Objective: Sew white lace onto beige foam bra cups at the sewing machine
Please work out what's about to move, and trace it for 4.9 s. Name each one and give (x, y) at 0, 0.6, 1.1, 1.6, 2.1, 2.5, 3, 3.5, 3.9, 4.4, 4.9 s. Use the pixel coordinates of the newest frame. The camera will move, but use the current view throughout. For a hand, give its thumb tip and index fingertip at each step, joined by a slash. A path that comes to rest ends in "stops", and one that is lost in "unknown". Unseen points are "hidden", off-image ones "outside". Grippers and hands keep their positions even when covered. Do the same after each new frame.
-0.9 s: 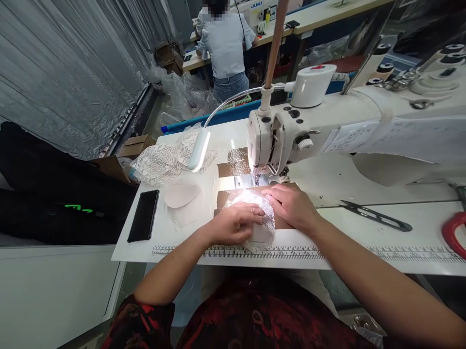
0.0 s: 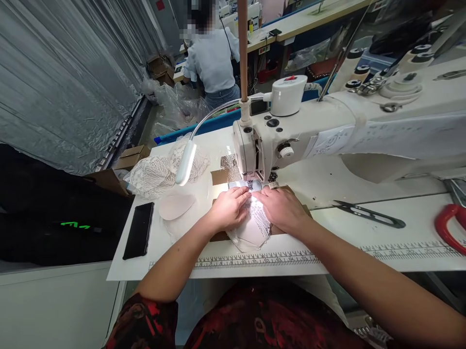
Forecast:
white lace-covered foam bra cup: (249, 222) (240, 215) (239, 210) (241, 210) (240, 210) (240, 209) (240, 209) (239, 210) (236, 209) (235, 201) (229, 188)
left hand: (247, 209)/(252, 195) (237, 205)/(249, 193) (244, 208)/(242, 214) (244, 215)/(251, 212) (242, 219)/(256, 214) (244, 218)/(256, 214) (244, 219)/(254, 205) (242, 217)/(251, 202) (240, 211)/(252, 197) (239, 206)/(251, 194) (241, 199)/(250, 193)
right hand: (267, 199)/(256, 197) (266, 200)/(258, 200) (270, 201)/(262, 205) (271, 216)/(261, 217) (271, 216)/(263, 219) (272, 215)/(260, 215) (268, 215)/(259, 216) (268, 215)/(259, 216) (267, 212)/(258, 211) (265, 208)/(258, 208) (264, 199)/(255, 197)

